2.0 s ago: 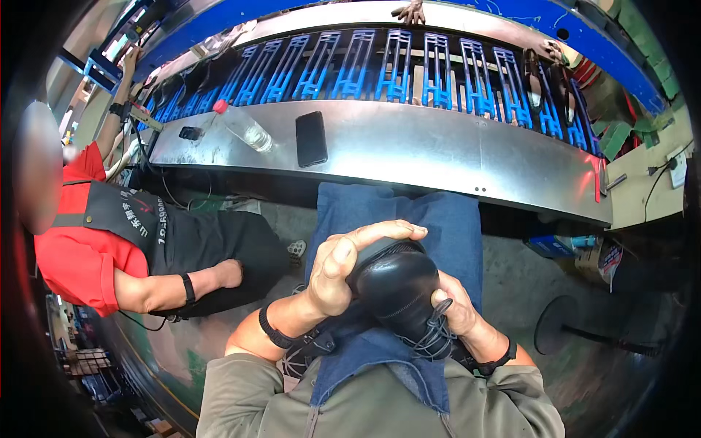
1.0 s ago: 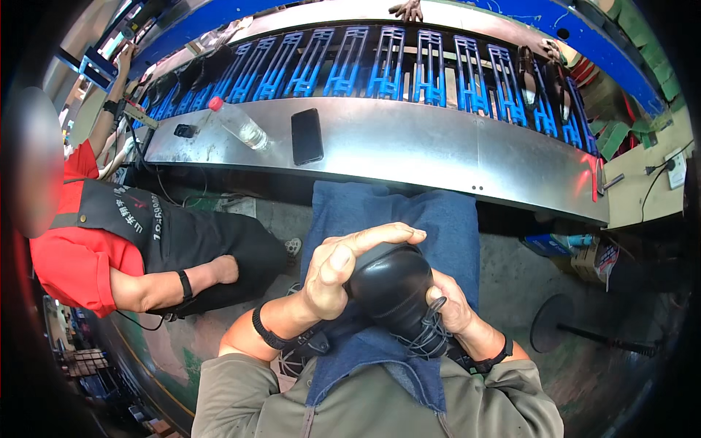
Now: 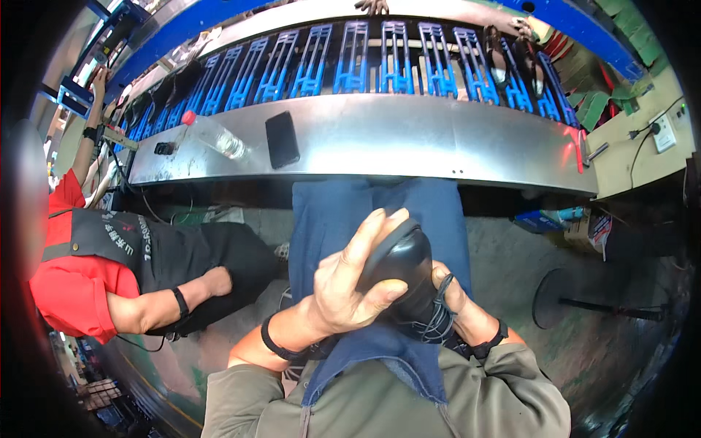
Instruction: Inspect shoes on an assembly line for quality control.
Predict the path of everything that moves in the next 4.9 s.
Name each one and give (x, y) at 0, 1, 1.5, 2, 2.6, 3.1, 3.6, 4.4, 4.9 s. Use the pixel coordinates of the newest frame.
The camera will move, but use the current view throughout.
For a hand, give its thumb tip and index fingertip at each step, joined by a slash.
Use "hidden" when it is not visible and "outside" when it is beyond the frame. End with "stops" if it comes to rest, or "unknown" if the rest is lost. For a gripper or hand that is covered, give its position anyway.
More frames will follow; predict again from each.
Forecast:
black leather lace-up shoe with sole: (405, 279) (419, 253) (330, 266) (348, 282) (369, 242) (398, 238) (398, 206) (405, 230) (420, 258)
left hand: (408, 288)/(388, 219) (421, 283)/(397, 193) (299, 222)/(337, 217) (317, 239)/(361, 235) (337, 179)/(372, 186) (394, 260)/(376, 224) (401, 219)/(384, 195) (409, 264)/(397, 216) (408, 241)/(428, 218)
right hand: (436, 269)/(391, 260) (420, 233)/(390, 237) (369, 247)/(377, 218) (363, 269)/(359, 215) (388, 288)/(358, 277) (383, 218)/(387, 182) (408, 216)/(410, 188) (421, 252)/(393, 208) (438, 246)/(413, 241)

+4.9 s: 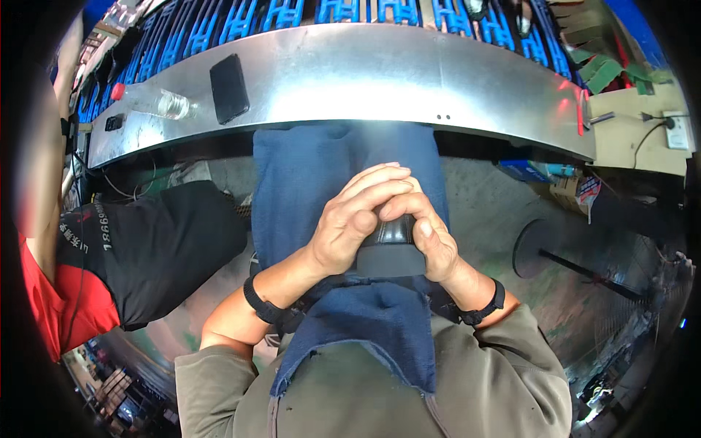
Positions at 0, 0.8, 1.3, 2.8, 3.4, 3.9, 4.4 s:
black leather lace-up shoe with sole: (391, 243) (350, 243) (316, 225) (375, 175) (350, 223) (426, 214) (354, 45)
left hand: (374, 228)/(403, 183) (373, 278)/(268, 141) (264, 204)/(304, 156) (378, 139)/(370, 113) (346, 214)/(341, 184) (370, 250)/(367, 192) (344, 51)/(337, 50)
right hand: (416, 228)/(382, 216) (411, 302)/(389, 185) (374, 291)/(396, 178) (386, 135)/(380, 111) (360, 203)/(373, 166) (502, 200)/(479, 183) (449, 31)/(447, 29)

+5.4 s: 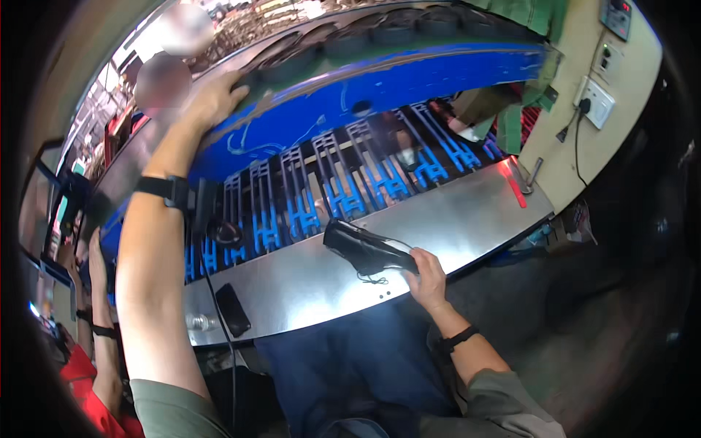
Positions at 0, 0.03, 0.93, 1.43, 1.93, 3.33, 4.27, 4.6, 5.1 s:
black leather lace-up shoe: (370, 251) (369, 248) (404, 375) (408, 384) (346, 428) (337, 433) (343, 413) (373, 401) (370, 401)
black rubber sole: (261, 68) (256, 65) (312, 384) (291, 406) (290, 413) (302, 414) (303, 402) (330, 392) (331, 383)
left hand: (242, 83)/(239, 61) (241, 90)/(238, 72) (296, 366)/(277, 355) (234, 377)/(266, 356) (253, 396)/(300, 389) (270, 422)/(315, 403) (327, 420)/(276, 385) (338, 421)/(307, 377) (325, 404)/(304, 373)
right hand: (405, 271)/(412, 252) (404, 270)/(412, 251) (376, 342)/(379, 316) (427, 375)/(390, 387) (358, 429)/(335, 415) (359, 425)/(339, 414) (366, 404)/(347, 405) (376, 379)/(353, 385) (354, 394)/(347, 388)

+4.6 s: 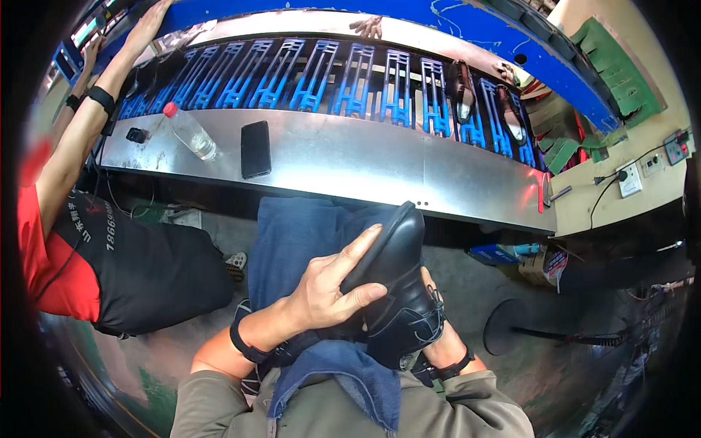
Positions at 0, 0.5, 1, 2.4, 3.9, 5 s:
black leather lace-up shoe: (399, 290) (394, 287) (305, 259) (320, 319) (366, 250) (369, 207)
black rubber sole: (367, 261) (377, 249) (338, 234) (344, 282) (363, 280) (368, 225)
left hand: (382, 293)/(372, 225) (372, 268)/(371, 220) (297, 225)/(312, 201) (318, 257)/(313, 202) (365, 269)/(360, 238) (369, 229)/(352, 197)
right hand: (413, 265)/(375, 268) (385, 274)/(371, 268) (324, 292)/(338, 269) (323, 286)/(330, 230) (353, 240)/(365, 201) (381, 216)/(382, 199)

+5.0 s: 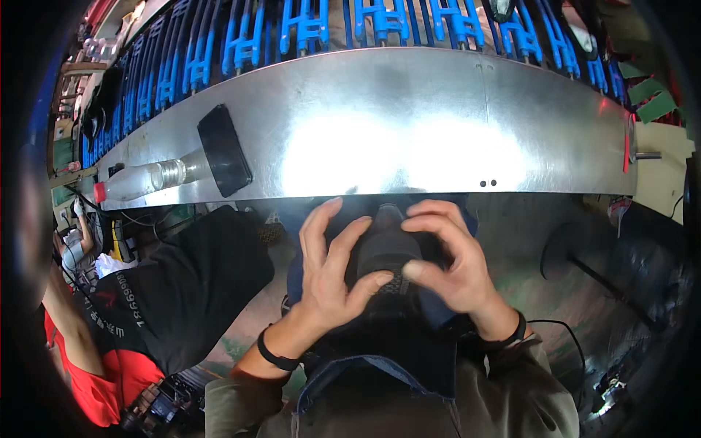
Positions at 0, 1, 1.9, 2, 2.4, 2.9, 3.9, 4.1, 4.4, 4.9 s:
black leather lace-up shoe: (388, 243) (370, 434) (378, 350) (373, 347) (387, 401) (470, 326) (220, 30) (197, 40) stops
black leather lace-up shoe: (501, 7) (501, 7) hidden hidden hidden hidden outside (486, 28) (491, 101) (484, 98)
black rubber sole: (388, 279) (347, 314) (369, 300) (371, 298) (380, 292) hidden hidden hidden hidden hidden
left hand: (392, 275)/(359, 224) (372, 363)/(342, 292) (378, 264)/(351, 219) (375, 272)/(338, 228) (309, 299)/(359, 287) (419, 321)/(428, 277) (248, 57)/(220, 33) (299, 88)/(294, 40) unknown
right hand: (407, 264)/(408, 227) (370, 363)/(377, 297) (380, 265)/(386, 213) (382, 280)/(397, 225) (474, 343)/(465, 303) (511, 259)/(482, 254) outside (513, 57)/(501, 36) (510, 161)/(538, 137) (508, 159)/(535, 139)

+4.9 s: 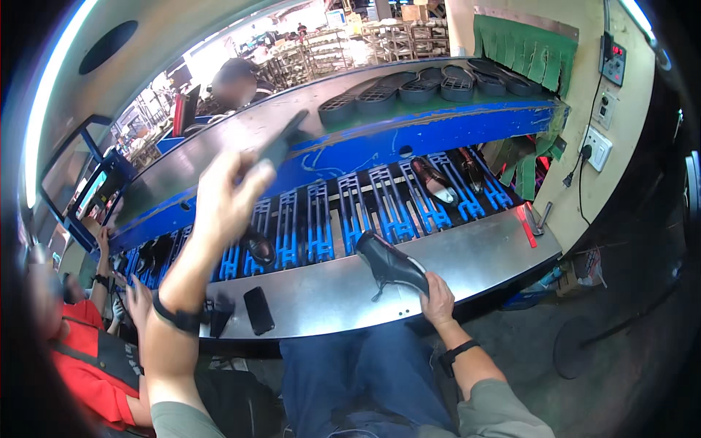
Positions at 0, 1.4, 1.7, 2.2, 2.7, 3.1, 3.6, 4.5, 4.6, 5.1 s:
black leather lace-up shoe: (392, 265) (329, 402) (252, 406) (247, 395) (249, 388) (266, 390) (265, 387) (262, 378) (256, 377) (244, 389)
black rubber sole: (274, 148) (310, 390) (317, 380) (326, 383) (325, 383) (331, 387) (340, 373) (380, 357) (378, 355) (347, 363)
left hand: (272, 179)/(259, 171) (236, 354)/(277, 350) (257, 363)/(309, 363) (274, 378)/(323, 370) (275, 378)/(324, 369) (288, 400)/(306, 365) (339, 400)/(305, 354) (349, 380)/(341, 349) (346, 381)/(336, 349) (276, 359)/(305, 353)
right hand: (424, 292)/(430, 272) (408, 375)/(387, 384) (355, 404)/(338, 391) (359, 402)/(342, 392) (358, 400)/(341, 392) (362, 401)/(343, 394) (375, 387)/(352, 385) (393, 358)/(357, 375) (392, 357)/(353, 374) (329, 396)/(343, 385)

